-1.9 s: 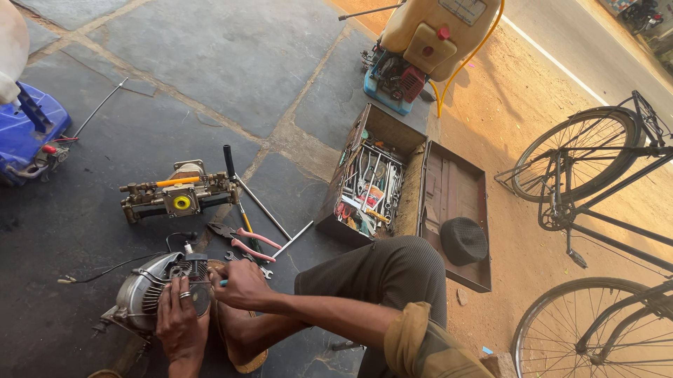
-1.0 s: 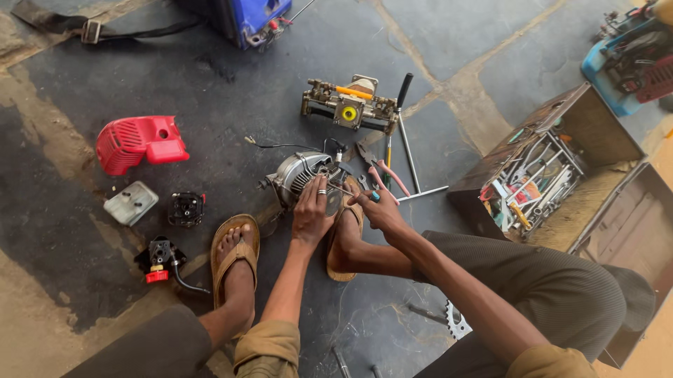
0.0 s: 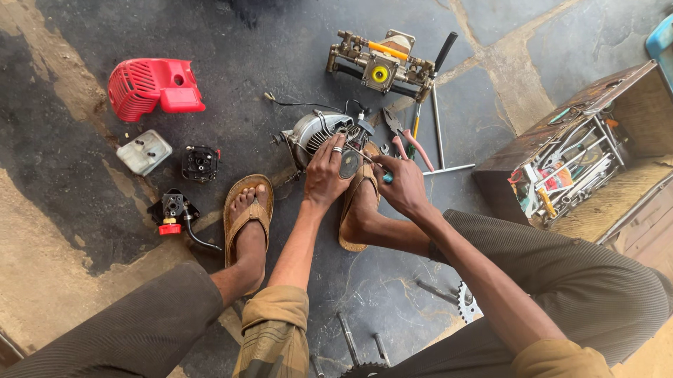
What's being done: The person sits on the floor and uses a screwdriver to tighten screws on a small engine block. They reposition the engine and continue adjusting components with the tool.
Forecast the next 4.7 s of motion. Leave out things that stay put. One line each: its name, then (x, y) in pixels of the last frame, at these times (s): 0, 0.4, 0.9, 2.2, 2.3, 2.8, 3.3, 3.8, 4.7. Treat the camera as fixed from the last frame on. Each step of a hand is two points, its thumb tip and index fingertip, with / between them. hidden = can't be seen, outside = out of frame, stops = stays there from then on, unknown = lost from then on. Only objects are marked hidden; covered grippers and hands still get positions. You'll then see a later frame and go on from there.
teal T-handle screwdriver: (374, 165) (375, 164) (376, 164) (377, 156) (375, 159) (376, 160) (380, 165) (378, 166) (408, 138)
left hand: (356, 165)/(341, 135) (355, 168)/(343, 136) (353, 167)/(343, 138) (349, 171)/(341, 136) (349, 172)/(341, 137) (350, 168)/(341, 135) (355, 169)/(342, 136) (350, 169)/(341, 135) (348, 150)/(326, 122)
right hand: (376, 168)/(373, 160) (384, 172)/(373, 157) (378, 169)/(374, 163) (367, 155)/(378, 140) (368, 166)/(380, 136) (399, 174)/(392, 166) (396, 178)/(401, 178) (384, 182)/(391, 189) (403, 165)/(414, 166)

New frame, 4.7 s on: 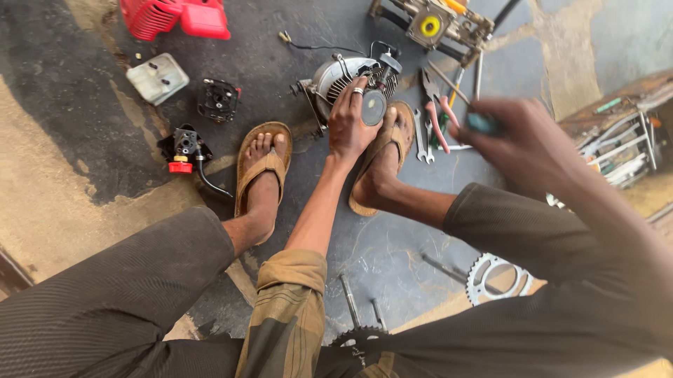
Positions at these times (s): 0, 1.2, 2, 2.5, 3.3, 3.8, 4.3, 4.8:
teal T-handle screwdriver: (466, 103) (442, 229) (433, 225) (437, 225) stops
small engine block with black starter: (351, 90) (341, 66) stops
carburetor with red-knob brass valve and hose: (184, 148) (184, 148) (184, 150) (164, 137) (150, 136) (163, 137) (165, 130) (170, 136)
left hand: (383, 110)/(364, 74) (298, 21)/(292, 13) (195, 169)/(173, 162) (176, 158)/(159, 154) (163, 157)/(140, 147) (179, 168)/(152, 157) (191, 158)/(186, 149) (194, 157)/(190, 152)
right hand: (454, 134)/(465, 138) (474, 269)/(455, 244) (464, 262)/(446, 241) (465, 259)/(451, 242) (471, 268)/(452, 240) (469, 259)/(450, 241) (469, 263)/(451, 240) (474, 267)/(452, 238)

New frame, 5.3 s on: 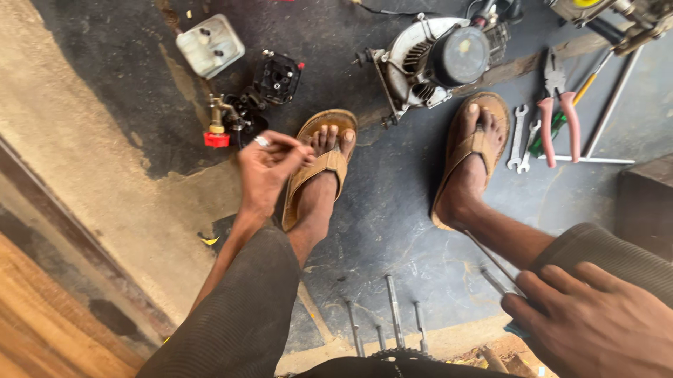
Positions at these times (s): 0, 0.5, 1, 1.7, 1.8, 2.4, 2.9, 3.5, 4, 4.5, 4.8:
teal T-handle screwdriver: (512, 280) (511, 156) (553, 126) (554, 122) (550, 117) (543, 90) (516, 77) (496, 68) (507, 71) (505, 76) (503, 79)
small dark screw: hidden (419, 120) (428, 86) (434, 89) (435, 89) (440, 92) (435, 93) hidden hidden hidden hidden
left hand: (303, 147)/(300, 142) (421, 133)/(428, 120) (446, 85)/(449, 68) (435, 104)/(443, 92) (437, 106)/(447, 94) (439, 100)/(438, 86) (437, 103)/(437, 89) (489, 85)/(496, 71) (482, 90)/(495, 76) (487, 91)/(498, 72) (481, 93)/(491, 76)
right hand: (542, 336)/(516, 293) (522, 195)/(521, 165) (561, 168)/(559, 137) (565, 165)/(561, 130) (566, 160)/(557, 123) (555, 107)/(559, 76) (552, 91)/(539, 57) (514, 68)/(552, 43) (528, 94)/(547, 79) (524, 111)/(538, 79) (529, 112)/(530, 76)

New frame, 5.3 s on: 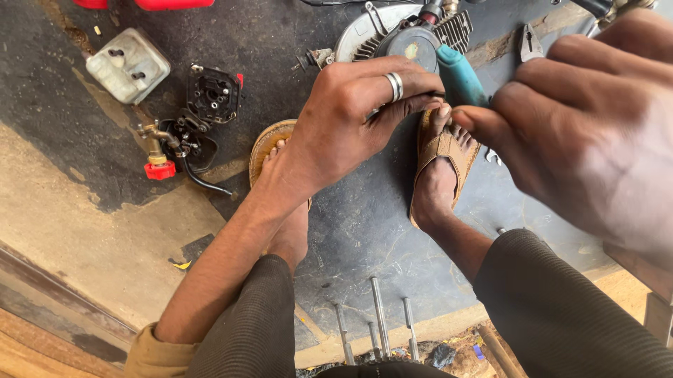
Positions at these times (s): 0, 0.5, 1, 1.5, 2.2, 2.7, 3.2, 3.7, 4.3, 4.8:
left hand: (428, 103)/(439, 84) (428, 100)/(440, 82) (426, 100)/(434, 82) (419, 99)/(433, 81) (425, 101)/(431, 81) (425, 103)/(439, 84) (387, 98)/(388, 42) (385, 94)/(380, 64) (384, 93)/(380, 64) (388, 88)/(382, 61)
right hand: (483, 127)/(511, 102) (483, 127)/(505, 102) (470, 120)/(503, 109) (470, 130)/(498, 112) (480, 130)/(505, 106) (500, 145)/(495, 96) (493, 149)/(480, 83) (484, 149)/(443, 61) (464, 128)/(455, 38) (461, 92)/(461, 26)

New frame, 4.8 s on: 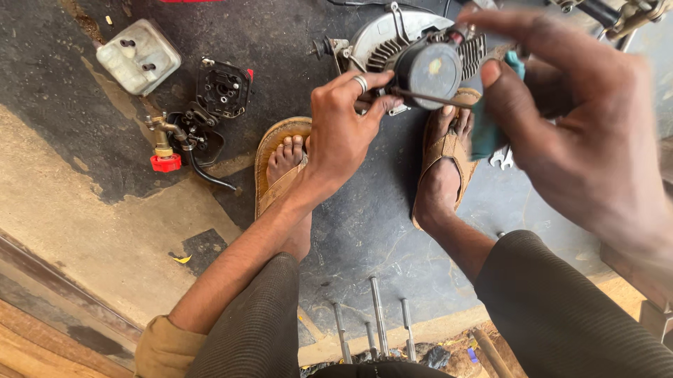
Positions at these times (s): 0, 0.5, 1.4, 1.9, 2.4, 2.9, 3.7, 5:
teal T-handle screwdriver: (467, 105) (468, 99) (469, 104) (462, 102) (465, 106) (489, 95) (472, 92) (458, 98)
left hand: (397, 95)/(392, 68) (394, 96)/(388, 69) (394, 98)/(390, 67) (392, 95)/(392, 68) (411, 120)/(393, 70) (406, 108)/(400, 77) (403, 105)/(399, 77) (427, 114)/(395, 74)
right hand: (474, 101)/(477, 38) (475, 102)/(471, 42) (494, 109)/(472, 45) (488, 128)/(510, 93) (478, 127)/(461, 73) (513, 107)/(520, 47) (518, 103)/(475, 82) (468, 76)/(451, 42)

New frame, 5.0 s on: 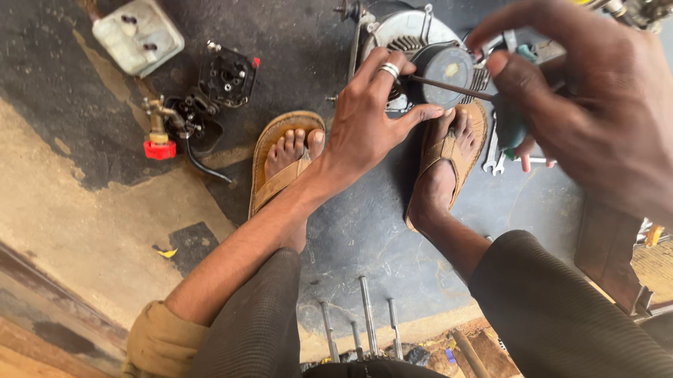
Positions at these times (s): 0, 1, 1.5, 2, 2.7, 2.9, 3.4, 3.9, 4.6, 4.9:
teal T-handle screwdriver: (484, 97) (488, 78) (487, 99) (470, 90) (479, 99) (483, 86) (472, 94) (479, 101) (476, 97) (476, 95)
right hand: (498, 75)/(480, 40) (490, 98)/(478, 38) (450, 108)/(475, 73) (489, 140)/(439, 81) (500, 102)/(504, 75) (490, 107)/(548, 93) (526, 145)/(482, 94) (519, 100)/(513, 87) (528, 149)/(463, 97) (518, 123)/(503, 59)

